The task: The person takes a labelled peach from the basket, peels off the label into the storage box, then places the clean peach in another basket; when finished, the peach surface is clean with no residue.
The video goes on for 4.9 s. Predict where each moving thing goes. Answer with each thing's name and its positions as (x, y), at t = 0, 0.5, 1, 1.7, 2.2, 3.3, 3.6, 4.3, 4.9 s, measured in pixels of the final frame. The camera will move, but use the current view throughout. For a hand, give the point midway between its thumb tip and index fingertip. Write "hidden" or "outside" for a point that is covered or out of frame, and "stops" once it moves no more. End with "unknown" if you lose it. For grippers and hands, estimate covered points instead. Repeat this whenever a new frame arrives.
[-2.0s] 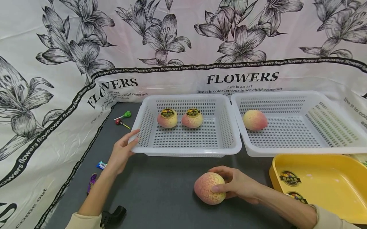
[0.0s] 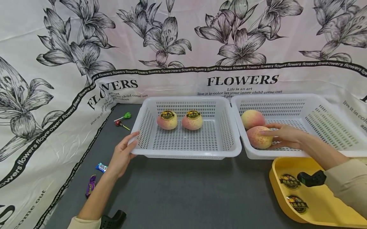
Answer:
pink and yellow peach: (192, 121) (192, 121) (192, 121) (192, 121) (192, 121) (193, 110) (197, 115) (210, 182) (213, 185)
round black and gold sticker label: (193, 114) (193, 114) (193, 114) (193, 114) (193, 114) (194, 103) (202, 107) (215, 175) (217, 180)
right hand: (264, 129) (278, 121) (261, 88) (208, 95) (194, 112) (197, 105) (203, 110) (215, 174) (217, 179)

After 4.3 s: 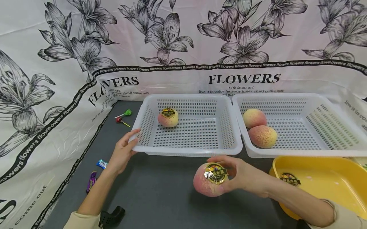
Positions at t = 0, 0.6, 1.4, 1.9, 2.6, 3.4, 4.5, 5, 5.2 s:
round black and gold sticker label: (216, 174) (217, 178) (218, 176) (219, 176) (218, 176) (231, 169) hidden hidden hidden
left hand: (143, 133) (141, 131) (205, 161) (217, 175) (217, 177) stops
right hand: (216, 172) (217, 177) (218, 175) (223, 172) (227, 167) (238, 165) unknown

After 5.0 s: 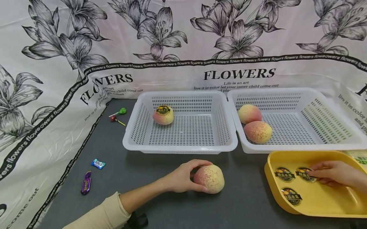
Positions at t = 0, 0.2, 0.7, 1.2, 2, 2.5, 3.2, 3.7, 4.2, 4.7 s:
left hand: (211, 175) (212, 176) (212, 176) (212, 176) (212, 175) (212, 174) (165, 121) (132, 124) (134, 133) (134, 133)

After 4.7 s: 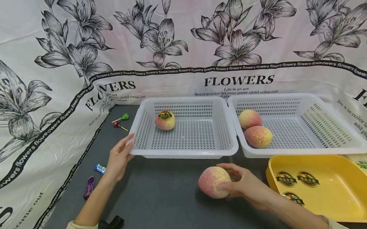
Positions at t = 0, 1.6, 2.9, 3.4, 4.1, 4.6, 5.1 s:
pink and yellow peach: (214, 183) (275, 121) stops
right hand: (221, 172) (281, 116) unknown

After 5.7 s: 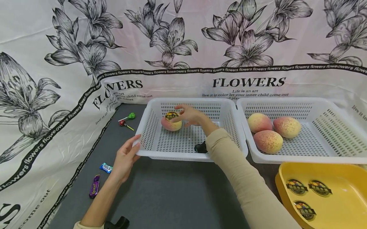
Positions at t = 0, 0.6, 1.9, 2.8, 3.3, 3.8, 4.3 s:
pink and yellow peach: (171, 122) (171, 122) (184, 119) (215, 182) (219, 193) stops
round black and gold sticker label: (171, 116) (171, 115) (188, 111) (221, 176) (223, 189) stops
left hand: (144, 138) (144, 138) (144, 139) (144, 139) (144, 139) (137, 132) (191, 151)
right hand: (176, 114) (173, 118) (187, 115) (218, 176) (220, 189) stops

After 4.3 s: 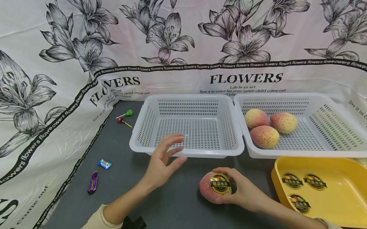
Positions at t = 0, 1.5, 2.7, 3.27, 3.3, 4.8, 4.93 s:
round black and gold sticker label: (220, 184) (217, 183) (218, 184) (220, 175) (221, 176) hidden hidden
left hand: (186, 147) (220, 184) stops
right hand: (218, 183) (230, 175) (224, 179) (228, 172) (229, 172) unknown

